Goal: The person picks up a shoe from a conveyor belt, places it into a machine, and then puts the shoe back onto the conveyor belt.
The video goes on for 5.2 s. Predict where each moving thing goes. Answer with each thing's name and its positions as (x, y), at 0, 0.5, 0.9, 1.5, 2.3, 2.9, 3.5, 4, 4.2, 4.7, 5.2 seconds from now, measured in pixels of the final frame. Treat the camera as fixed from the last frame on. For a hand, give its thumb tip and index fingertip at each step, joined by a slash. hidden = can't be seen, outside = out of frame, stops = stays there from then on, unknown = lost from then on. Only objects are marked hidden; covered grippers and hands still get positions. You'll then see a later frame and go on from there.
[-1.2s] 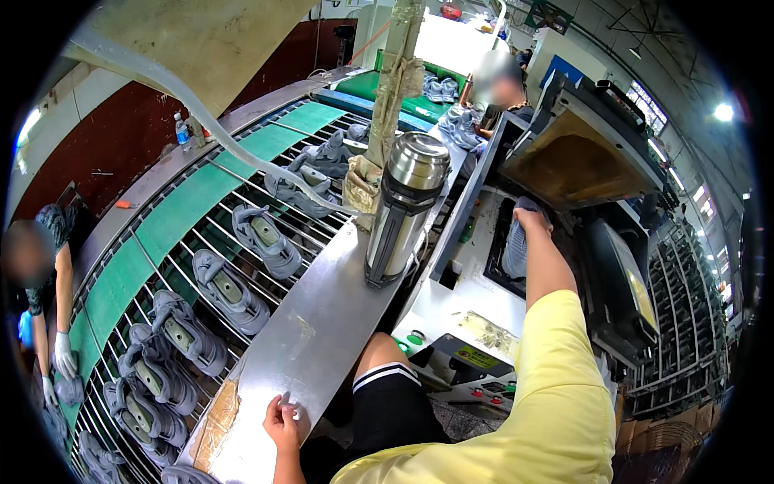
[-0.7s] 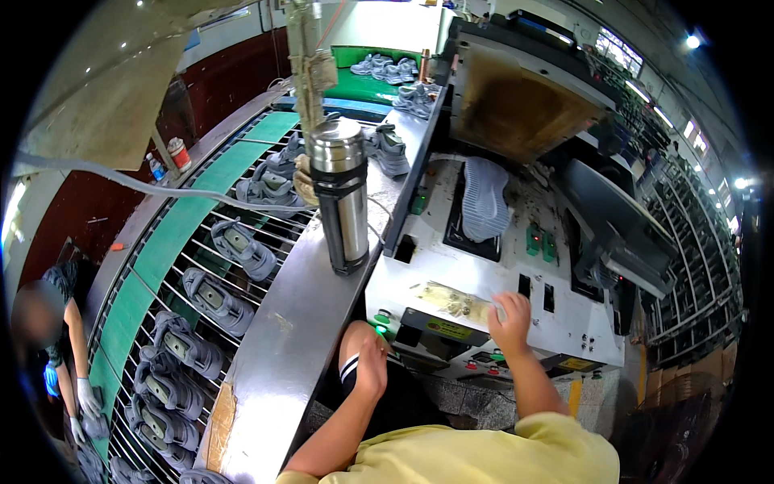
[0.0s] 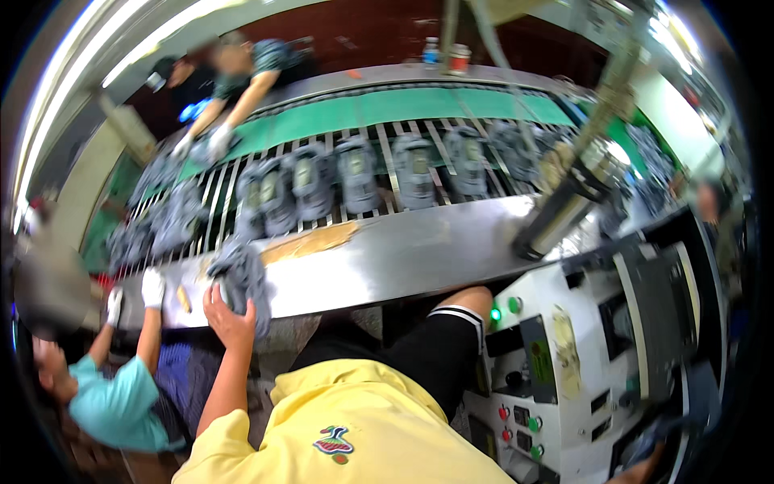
grey sneaker: (241, 281) (244, 286) (224, 236) (235, 211) stops
grey sneaker: (651, 440) (616, 407) (557, 355) (390, 225) (214, 293) stops
grey sneaker: (183, 218) (183, 218) (183, 218) (183, 218) (183, 218) (183, 218) (195, 214) (183, 208) (149, 243) (268, 224) (560, 409)
left hand: (246, 303)/(218, 285) (256, 303)/(228, 304) (234, 245)/(212, 247) (253, 285)/(254, 255) (182, 288)/(187, 287) (178, 228)/(181, 235) (186, 220)/(193, 225) (180, 222)/(167, 215) (128, 266)/(126, 258) (228, 256)/(290, 240) (529, 391)/(541, 429)
right hand: (659, 426)/(667, 427) (629, 390)/(642, 387) (592, 368)/(598, 356) (416, 250)/(398, 240) (302, 307)/(302, 302) (298, 314)/(301, 312) (293, 312)/(296, 311) (291, 308)/(295, 306) (290, 305)/(292, 303) (327, 236)/(321, 187) (573, 428)/(567, 367)

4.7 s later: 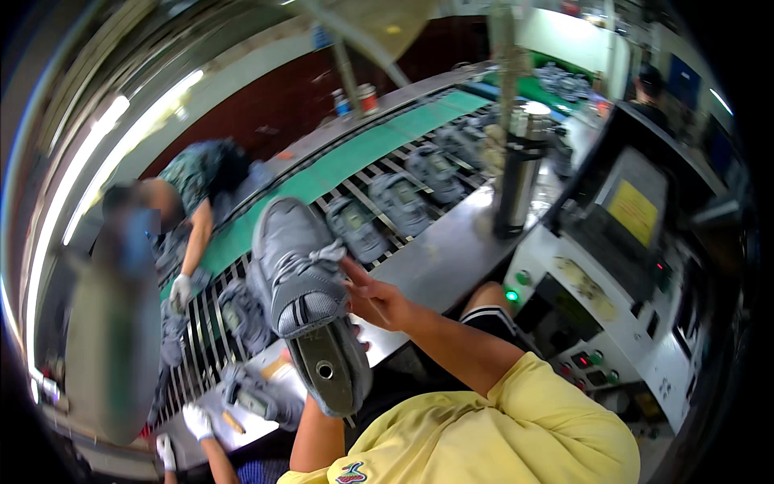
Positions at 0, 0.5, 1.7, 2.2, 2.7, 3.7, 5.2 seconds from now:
grey sneaker: hidden hidden (619, 214) (619, 214) (619, 214) (656, 225) (213, 368)
grey sneaker: (264, 397) (264, 397) (264, 397) (264, 397) (264, 397) (243, 370) (238, 320)
grey sneaker: (308, 302) (610, 320) (697, 298) (700, 305) (700, 305) hidden hidden
left hand: (279, 348)/(329, 310) (580, 323)/(607, 346) (438, 303)/(434, 311) (607, 396)/(603, 399) (438, 330)/(440, 314) (266, 376)/(242, 387) (201, 395)/(205, 386)
right hand: (361, 291)/(333, 255) (631, 329)/(597, 290) (699, 289)/(711, 287) (653, 444)/(648, 442) (594, 312)/(608, 296) (658, 232)/(676, 229) (446, 318)/(438, 316)

